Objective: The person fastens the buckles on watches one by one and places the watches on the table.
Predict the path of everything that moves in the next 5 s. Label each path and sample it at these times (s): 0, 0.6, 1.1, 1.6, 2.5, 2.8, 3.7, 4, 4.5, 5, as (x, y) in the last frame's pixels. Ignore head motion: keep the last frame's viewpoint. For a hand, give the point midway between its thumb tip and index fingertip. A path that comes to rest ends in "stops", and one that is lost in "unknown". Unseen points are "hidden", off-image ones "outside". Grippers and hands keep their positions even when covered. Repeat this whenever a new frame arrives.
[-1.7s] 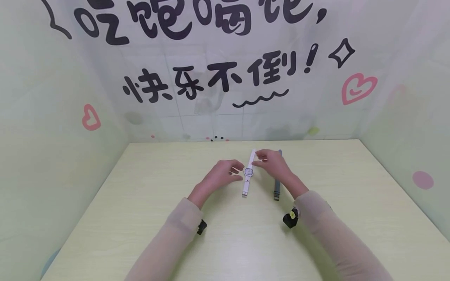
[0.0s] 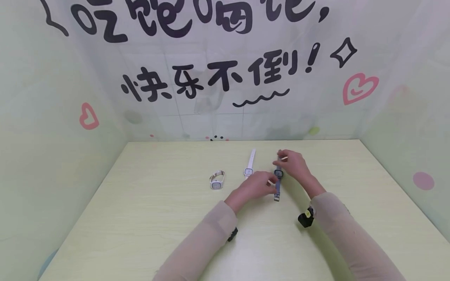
blue-gray watch: (278, 174) (278, 174) (276, 178) (274, 178) (269, 168) (264, 168) (260, 165) (259, 167) stops
left hand: (272, 187) (273, 197) (271, 202) (272, 199) (263, 185) (260, 180) (240, 160) (234, 155) (228, 149) (223, 148)
right hand: (269, 159) (273, 161) (272, 163) (268, 166) (265, 154) (261, 152) (254, 156) (258, 152) (256, 149) (254, 151)

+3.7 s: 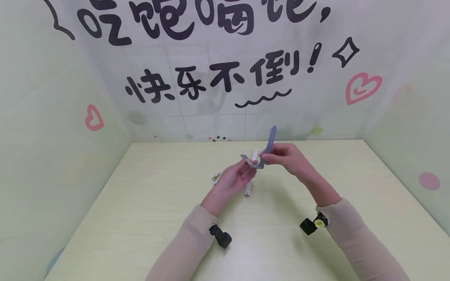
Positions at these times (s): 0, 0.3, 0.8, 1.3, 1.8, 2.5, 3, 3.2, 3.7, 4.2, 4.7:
blue-gray watch: (259, 164) (259, 166) (257, 166) (257, 167) (255, 167) (253, 168) stops
left hand: (242, 160) (236, 156) (230, 150) (225, 148) (225, 147) (224, 147) (225, 148) (226, 148) (229, 150) (231, 151) (234, 154)
right hand: (256, 156) (260, 152) (258, 149) (256, 151) (253, 155) (250, 158) (248, 160) (248, 161) (247, 162) stops

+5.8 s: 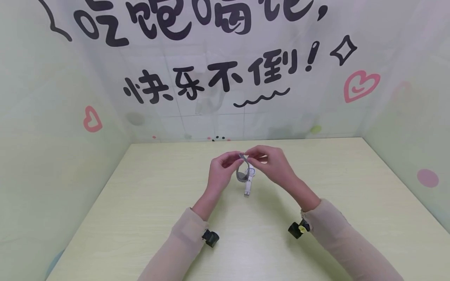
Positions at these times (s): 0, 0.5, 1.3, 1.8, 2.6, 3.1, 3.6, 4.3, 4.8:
left hand: (237, 156) (237, 158) (238, 162) (239, 166) (240, 166) (238, 165) (237, 166) stops

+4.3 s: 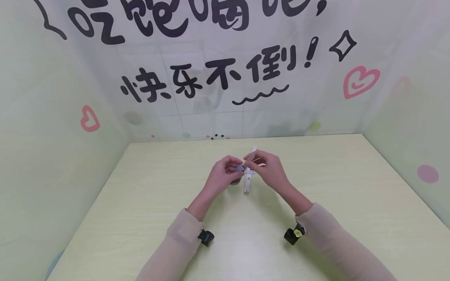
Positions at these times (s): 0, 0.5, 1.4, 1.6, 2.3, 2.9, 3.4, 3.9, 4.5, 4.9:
left hand: (236, 168) (236, 167) (234, 165) (234, 166) (235, 167) (235, 164) (235, 166) (232, 169) (223, 171) (229, 171)
right hand: (239, 163) (246, 154) (242, 166) (241, 167) (239, 168) (239, 164) (239, 165) (232, 170) (235, 171) (237, 169)

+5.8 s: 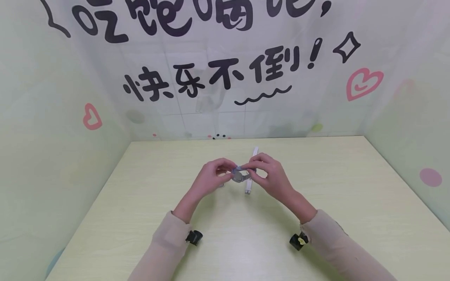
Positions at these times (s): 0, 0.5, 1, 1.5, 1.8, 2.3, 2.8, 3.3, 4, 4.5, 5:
blue-gray watch: (240, 174) (239, 177) (236, 172) (232, 168) (227, 165) (211, 167) (202, 175) (203, 180) stops
left hand: (229, 171) (233, 170) (228, 164) (221, 160) (216, 161) (200, 166) (193, 172) (195, 177) (201, 172) (222, 172) (241, 179)
right hand: (239, 170) (237, 172) (237, 168) (231, 166) (225, 163) (209, 164) (199, 173) (202, 177) (215, 163) (237, 156) (249, 157)

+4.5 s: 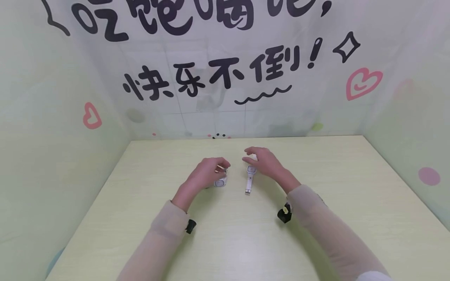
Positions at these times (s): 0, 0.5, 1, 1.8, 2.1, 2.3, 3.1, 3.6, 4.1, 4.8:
white watch with plain strap: (251, 170) (251, 170) (254, 169) (264, 174) (263, 176) (262, 175) (259, 167) (257, 168) (255, 170) (250, 174)
left hand: (222, 171) (241, 178) (243, 184) (246, 176) (245, 175) (243, 174) (232, 152) (231, 150) (235, 154) (240, 161)
right hand: (238, 155) (249, 156) (252, 159) (254, 157) (249, 162) (248, 162) (252, 151) (247, 156) (243, 159) (237, 162)

